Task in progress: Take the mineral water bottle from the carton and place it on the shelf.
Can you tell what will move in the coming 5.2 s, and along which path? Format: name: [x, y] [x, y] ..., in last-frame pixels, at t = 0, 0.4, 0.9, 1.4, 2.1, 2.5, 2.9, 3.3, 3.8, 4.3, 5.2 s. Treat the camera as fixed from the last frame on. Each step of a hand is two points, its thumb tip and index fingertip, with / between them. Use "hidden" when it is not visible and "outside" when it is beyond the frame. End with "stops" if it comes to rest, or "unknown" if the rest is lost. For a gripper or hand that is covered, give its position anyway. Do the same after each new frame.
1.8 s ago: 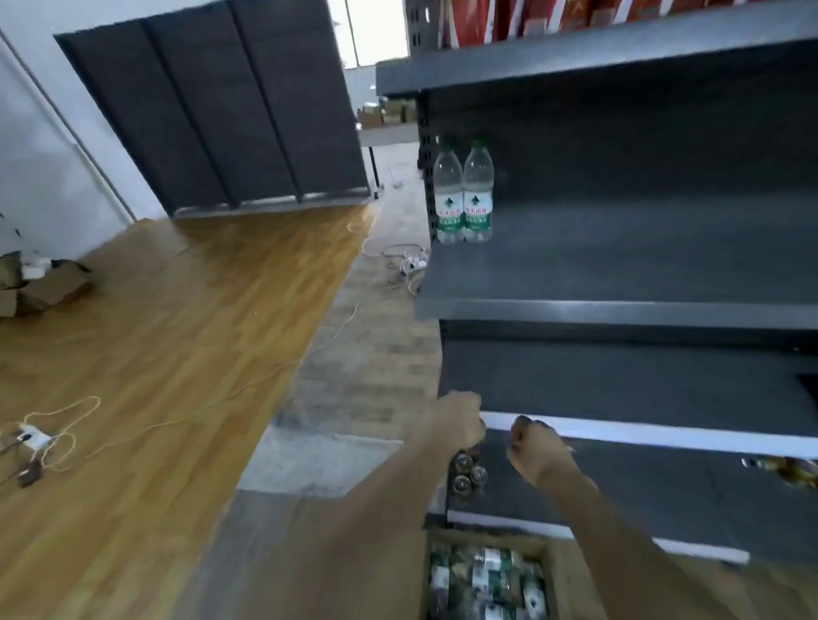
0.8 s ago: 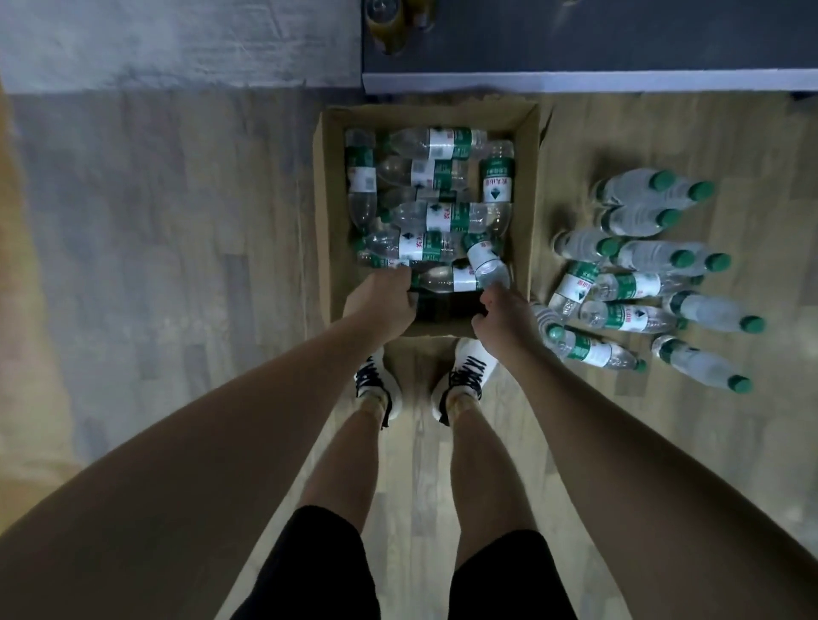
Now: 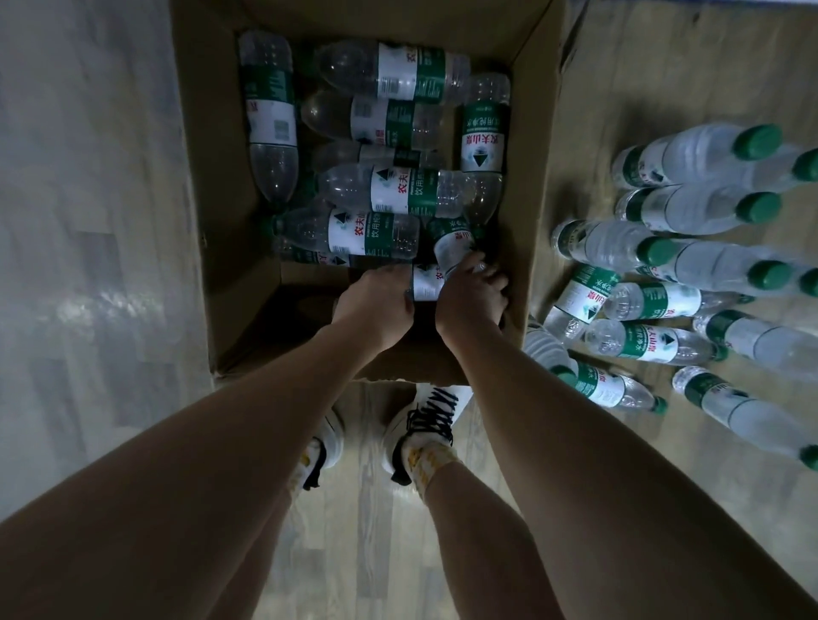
clear water bottle with green cap: [456, 249] [429, 296] hidden hidden hidden hidden hidden hidden hidden hidden hidden
left hand: [404, 295]/[408, 286] [360, 318]/[366, 308] unknown
right hand: [453, 301]/[488, 251] [448, 317]/[481, 270] unknown

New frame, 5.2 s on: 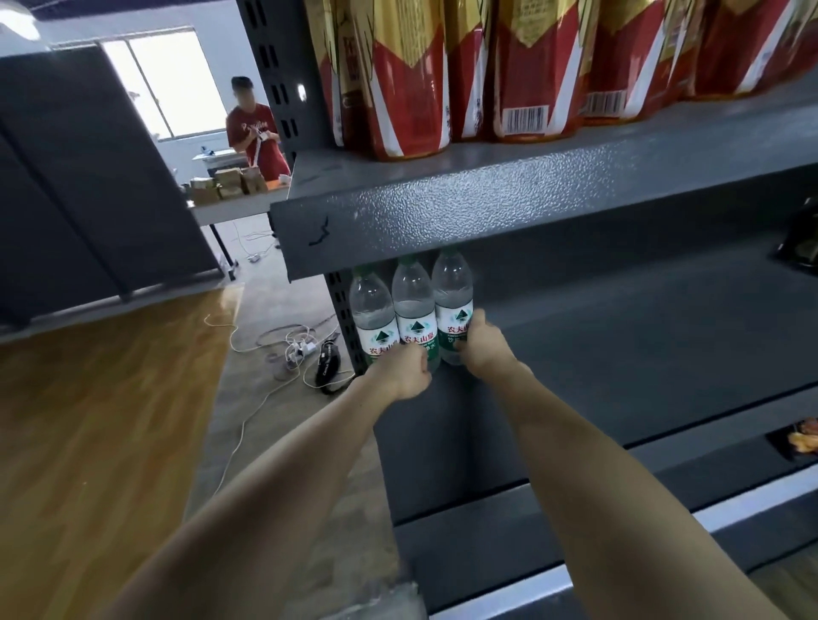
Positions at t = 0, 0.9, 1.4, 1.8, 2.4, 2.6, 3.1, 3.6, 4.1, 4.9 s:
clear water bottle with green cap: [454, 307] [461, 291] stops
left hand: [422, 374]/[423, 375] [569, 568]/[553, 551] outside unknown
right hand: [458, 346]/[474, 326] [641, 526]/[635, 520] outside outside outside outside outside outside outside outside

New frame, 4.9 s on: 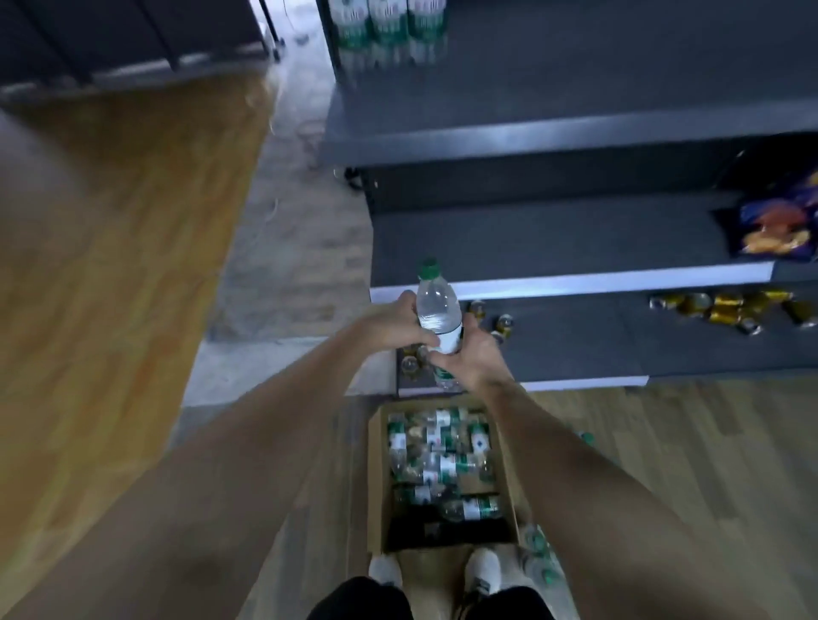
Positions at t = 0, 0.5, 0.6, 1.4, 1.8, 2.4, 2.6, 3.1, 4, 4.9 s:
clear water bottle with green cap: [441, 323] [458, 98] [471, 79] outside outside outside outside outside outside outside
left hand: [442, 349]/[432, 324] outside/[446, 16] outside outside outside outside outside outside outside [409, 312]/[412, 306]
right hand: [430, 357]/[452, 329] [429, 155]/[472, 112] [435, 138]/[484, 95] [546, 88]/[564, 76] [517, 42]/[530, 34] [454, 16]/outside [448, 11]/outside outside [488, 7]/[491, 18] [473, 327]/[465, 328]

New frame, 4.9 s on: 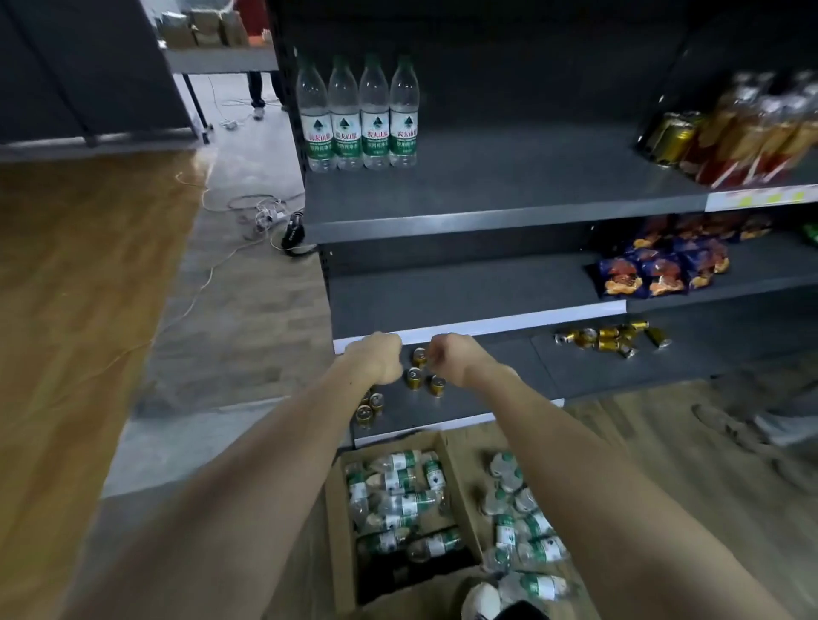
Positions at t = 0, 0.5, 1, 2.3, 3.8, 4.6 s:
clear water bottle with green cap: [435, 545] [435, 545] [435, 545] [407, 552] [418, 312] [447, 178]
left hand: [391, 362]/[390, 359] [406, 396]/[404, 397] [412, 447]/[411, 447] [388, 549]/[388, 549] [382, 305]/[383, 308] [460, 158]/[423, 157]
right hand: [437, 368]/[432, 369] [443, 400]/[440, 397] [447, 451]/[447, 454] [415, 553]/[411, 538] [408, 338]/[427, 314] [418, 208]/[433, 186]

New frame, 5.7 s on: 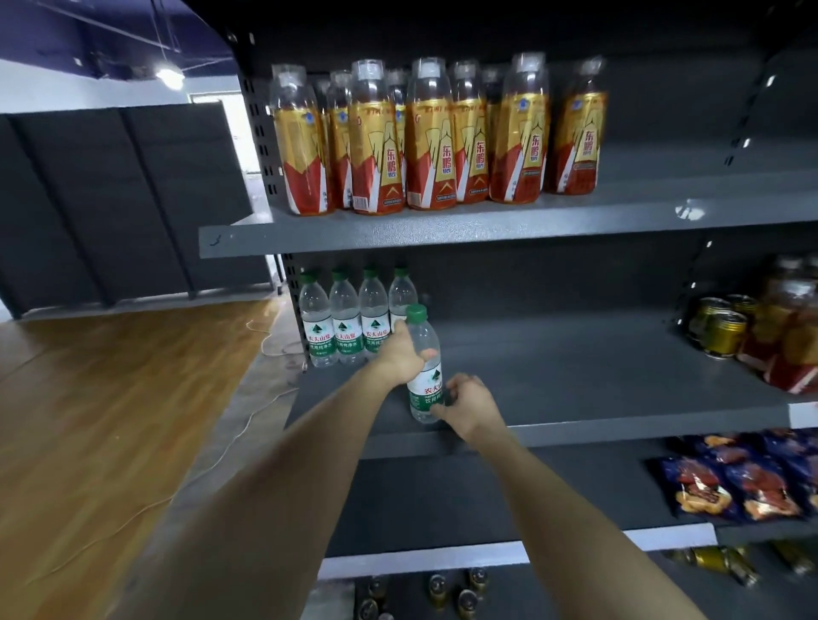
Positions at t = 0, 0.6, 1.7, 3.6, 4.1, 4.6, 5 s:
clear water bottle with green cap: [423, 366] [424, 363] [434, 317] [435, 303] stops
left hand: [432, 352]/[406, 331] [449, 321]/[419, 319] [401, 338]/[396, 344] unknown
right hand: [434, 410]/[446, 395] [425, 394]/[434, 359] [426, 337]/[447, 328] outside outside outside outside

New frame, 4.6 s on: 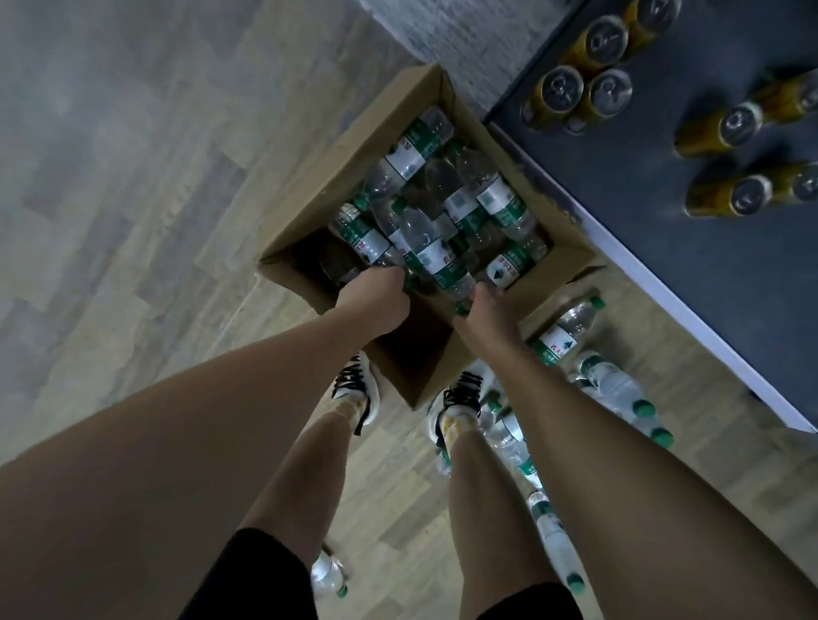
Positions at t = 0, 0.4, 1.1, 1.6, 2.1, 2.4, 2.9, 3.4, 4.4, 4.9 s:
clear water bottle with green cap: [432, 253] [429, 247] [444, 240] hidden hidden hidden hidden hidden hidden hidden
left hand: [394, 288]/[396, 293] [405, 272]/[405, 277] [377, 268]/[380, 269] unknown
right hand: [455, 318]/[474, 288] [446, 277]/[462, 247] [414, 291]/[463, 266] unknown

